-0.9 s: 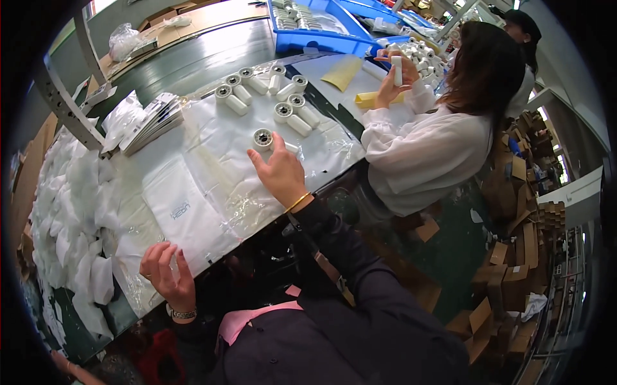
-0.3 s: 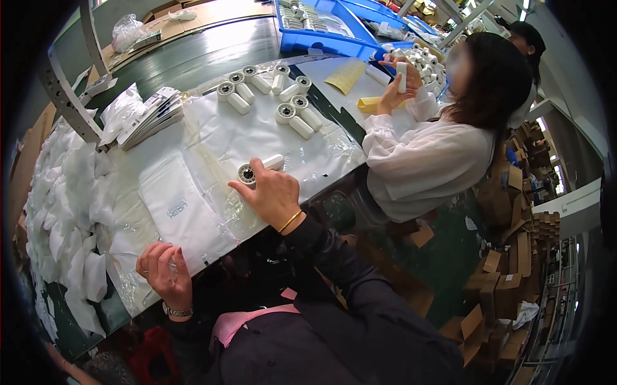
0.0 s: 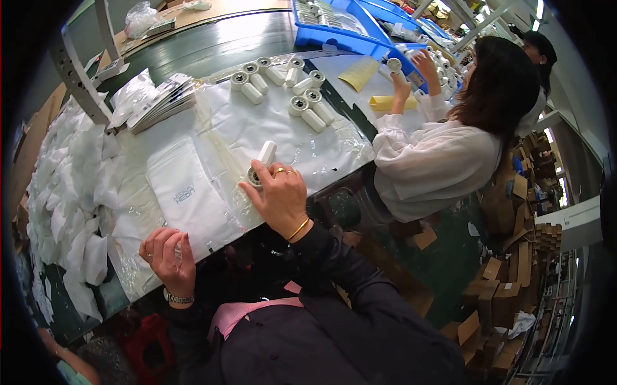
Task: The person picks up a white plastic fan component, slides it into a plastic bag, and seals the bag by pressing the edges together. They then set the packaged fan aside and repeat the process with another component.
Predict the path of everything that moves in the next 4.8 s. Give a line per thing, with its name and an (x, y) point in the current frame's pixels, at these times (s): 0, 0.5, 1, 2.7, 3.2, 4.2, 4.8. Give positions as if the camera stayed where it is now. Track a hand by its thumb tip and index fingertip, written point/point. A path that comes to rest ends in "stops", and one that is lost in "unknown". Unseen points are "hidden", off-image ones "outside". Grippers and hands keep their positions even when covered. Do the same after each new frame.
white handheld fan: (261, 166) (230, 200) (220, 224) (188, 200) (176, 188) (187, 186) (187, 186)
left hand: (183, 235)/(181, 234) (197, 230)/(191, 225) (204, 229)/(199, 226) (212, 230)/(195, 210) (184, 227)/(163, 200) (203, 243)/(189, 226) (203, 244)/(190, 228)
right hand: (246, 182)/(258, 160) (236, 222)/(236, 190) (234, 249)/(229, 217) (221, 221)/(219, 202) (229, 217)/(225, 206) (248, 207)/(243, 201) (248, 210)/(243, 206)

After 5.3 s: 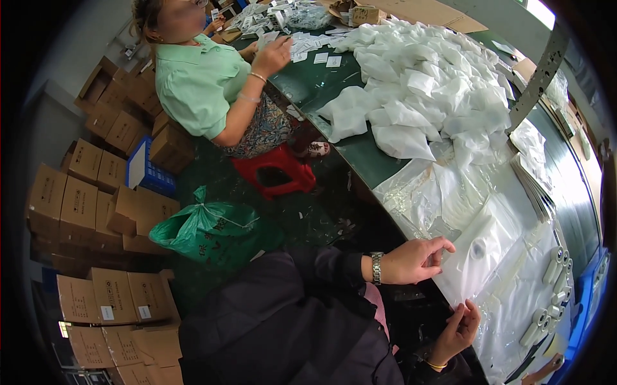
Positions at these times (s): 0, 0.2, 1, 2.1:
left hand: (436, 270)/(450, 250) (433, 275)/(450, 255) (441, 268)/(428, 275) (442, 266)/(430, 274)
right hand: (461, 307)/(467, 301) (457, 315)/(465, 307) (440, 283)/(446, 280) (473, 310)/(472, 307)

